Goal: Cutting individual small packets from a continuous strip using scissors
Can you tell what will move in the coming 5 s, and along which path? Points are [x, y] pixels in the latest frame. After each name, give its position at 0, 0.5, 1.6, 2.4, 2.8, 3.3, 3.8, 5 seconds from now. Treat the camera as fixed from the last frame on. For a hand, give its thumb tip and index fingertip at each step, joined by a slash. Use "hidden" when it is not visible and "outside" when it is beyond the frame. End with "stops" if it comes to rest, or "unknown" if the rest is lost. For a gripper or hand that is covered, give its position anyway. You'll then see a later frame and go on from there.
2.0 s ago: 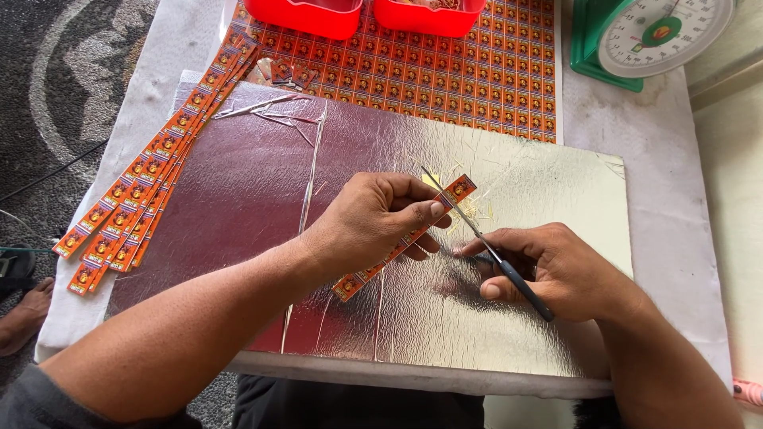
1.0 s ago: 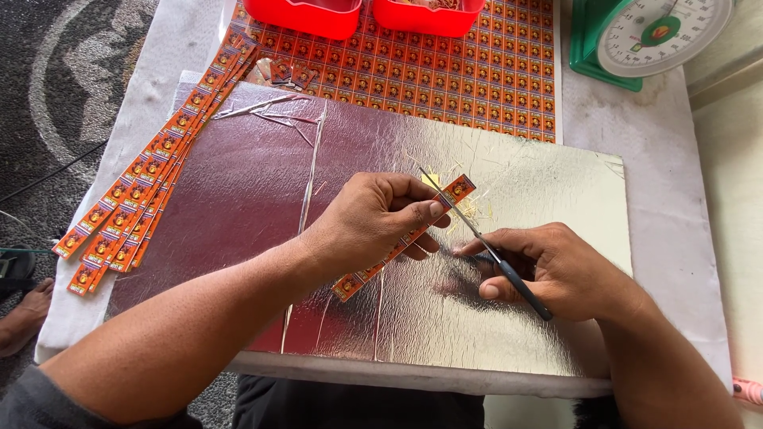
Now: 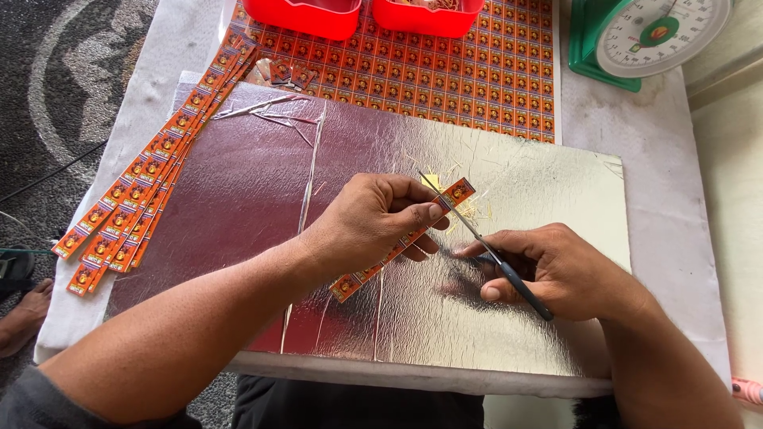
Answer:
black-handled scissors: [491, 253] [491, 252] [491, 251] [496, 248] [499, 242] [502, 223] [503, 216] [511, 245]
short strip of orange packets: [403, 240] [402, 240] [392, 252] [391, 250] [392, 249] [437, 249] [423, 251] [412, 222]
left hand: [439, 207]/[445, 216] [440, 207]/[445, 214] [439, 204]/[444, 211] [436, 203]/[442, 207] [439, 207]/[443, 211] [456, 246]/[462, 229] [453, 252]/[462, 242] [434, 197]/[437, 200]
right hand: [481, 296]/[457, 258] [481, 296]/[458, 257] [481, 296]/[460, 258] [483, 290]/[460, 257] [484, 279]/[469, 247] [468, 259]/[472, 219] [469, 250]/[476, 212] [506, 283]/[472, 253]

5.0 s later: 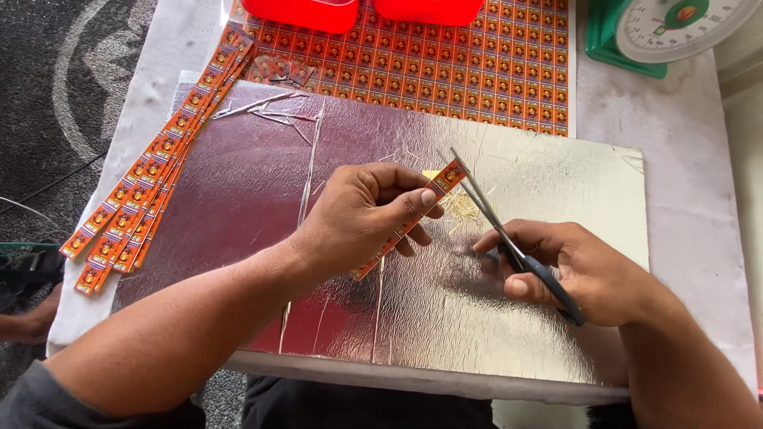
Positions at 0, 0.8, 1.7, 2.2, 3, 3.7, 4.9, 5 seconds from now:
black-handled scissors: [514, 247] [493, 250] stops
short strip of orange packets: [409, 223] [413, 237] [414, 240] [414, 240] [415, 241] [415, 241] [399, 246] [400, 246]
left hand: [432, 197]/[436, 199] [442, 211]/[447, 208] [444, 216]/[449, 212] [444, 218]/[449, 214] [444, 218]/[450, 214] [443, 218]/[450, 214] [439, 208]/[445, 205] [440, 209]/[446, 206]
right hand: [506, 287]/[474, 254] [475, 293]/[458, 249] [476, 293]/[458, 249] [480, 292]/[459, 250] [482, 292]/[459, 252] [480, 294]/[460, 253] [486, 296]/[471, 257] [486, 296]/[470, 255]

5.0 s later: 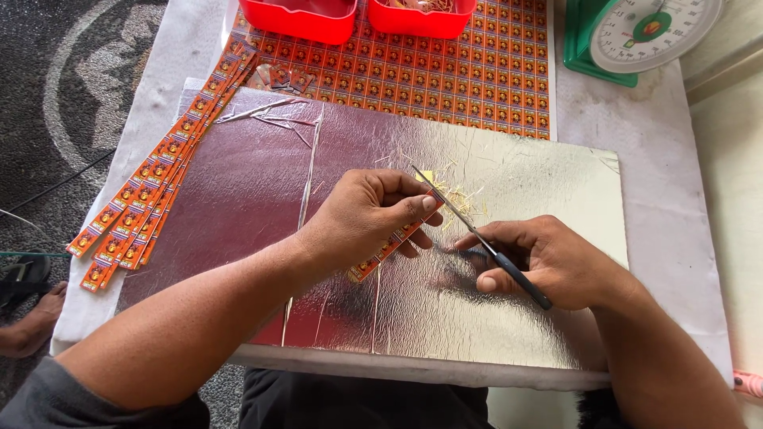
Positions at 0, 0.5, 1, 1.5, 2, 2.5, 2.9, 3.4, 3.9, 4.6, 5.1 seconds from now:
black-handled scissors: [488, 245] [484, 246] [484, 244] [487, 246] [484, 246] [485, 246] [484, 247] [483, 245] [483, 245] [484, 242] [495, 206]
right hand: [478, 285]/[463, 249] [475, 287]/[462, 248] [464, 291]/[453, 253] [475, 287]/[463, 251] [476, 287]/[461, 250] [473, 290]/[450, 252] [472, 289]/[453, 254] [473, 289]/[454, 252] [473, 289]/[452, 253] [472, 285]/[457, 251] [468, 249]/[469, 206]

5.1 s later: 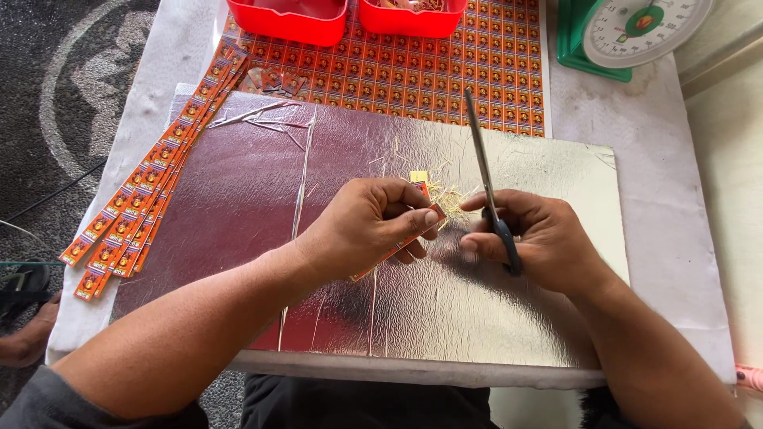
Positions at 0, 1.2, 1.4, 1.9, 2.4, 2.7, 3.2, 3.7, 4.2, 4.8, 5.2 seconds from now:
black-handled scissors: [492, 205] [487, 229] [480, 239] [480, 251] [492, 234] [502, 207] [491, 207] [489, 204] [494, 197] [530, 166] [530, 173]
short strip of orange packets: [401, 245] [402, 257] [402, 257] [402, 257] [402, 257] [409, 254] [406, 247] [409, 248] [430, 249] [433, 251] [421, 257]
left hand: [435, 218]/[437, 216] [434, 217]/[416, 139] [437, 219]/[438, 151] [435, 218]/[442, 162] [406, 170]/[410, 149] [431, 271]/[428, 228] [404, 254]/[433, 228] [408, 253]/[431, 235] [420, 251]/[411, 248] [408, 255]/[421, 253] [397, 253]/[436, 235]
right hand: [466, 249]/[466, 206] [492, 275]/[456, 252] [495, 287]/[455, 269] [511, 297]/[458, 286] [506, 282]/[463, 257] [480, 245]/[481, 204] [475, 252]/[478, 201] [472, 252]/[487, 197] [491, 241]/[503, 174] [506, 200]/[535, 178] [508, 204]/[530, 178]

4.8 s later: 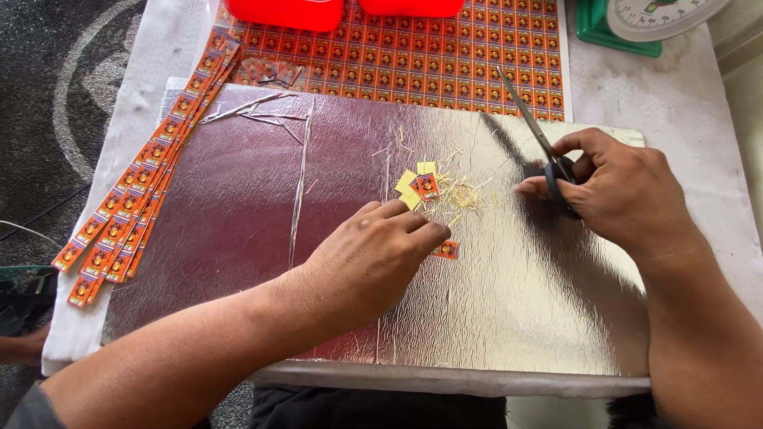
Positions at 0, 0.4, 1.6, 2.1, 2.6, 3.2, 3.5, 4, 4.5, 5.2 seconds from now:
black-handled scissors: [547, 150] [547, 159] [527, 172] [510, 146] [510, 146] [510, 146] [510, 146] [510, 146] [534, 169] [543, 170]
short strip of orange packets: [441, 249] [428, 255] [393, 176] [398, 180] [397, 182] [404, 195] [412, 215] [416, 222] [418, 223] [410, 219]
left hand: [414, 253]/[428, 251] [402, 252]/[445, 230] [405, 158]/[395, 160] [412, 163]/[396, 172] [414, 166]/[400, 176] [421, 182]/[413, 190] [428, 204]/[423, 210] [433, 210]/[417, 215] [439, 211]/[420, 205] [434, 205]/[436, 209]
right hand: [521, 190]/[553, 164] [524, 194]/[548, 164] [549, 180]/[548, 164] outside/[350, 355] [429, 339]/[429, 223] [467, 174]/[483, 177] [464, 188]/[467, 160] [490, 191]/[496, 177] [550, 217]/[537, 169] [560, 207]/[550, 179]

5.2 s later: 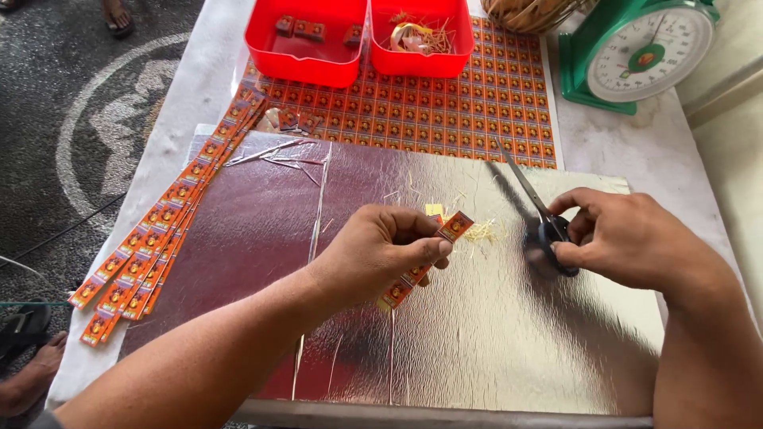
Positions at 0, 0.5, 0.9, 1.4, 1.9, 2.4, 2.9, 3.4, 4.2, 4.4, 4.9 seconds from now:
black-handled scissors: [545, 217] [536, 213] [542, 198] [546, 198] [527, 256] [506, 273] stops
short strip of orange packets: [427, 261] [450, 228] [450, 231] [449, 227] [427, 237] [434, 246] [437, 252] stops
left hand: [448, 247]/[449, 252] [444, 233]/[447, 248] [446, 235]/[445, 248] [442, 234]/[438, 251] [436, 220]/[439, 232] [444, 229]/[446, 241] [446, 234]/[454, 247] [447, 237]/[450, 254] [447, 238]/[452, 251] stops
right hand: [562, 252]/[550, 225] [532, 255]/[521, 215] [532, 227]/[529, 204] [531, 231]/[533, 199] [527, 294]/[502, 257] [505, 315]/[475, 274] [501, 312]/[473, 273] [506, 314]/[476, 276] stops

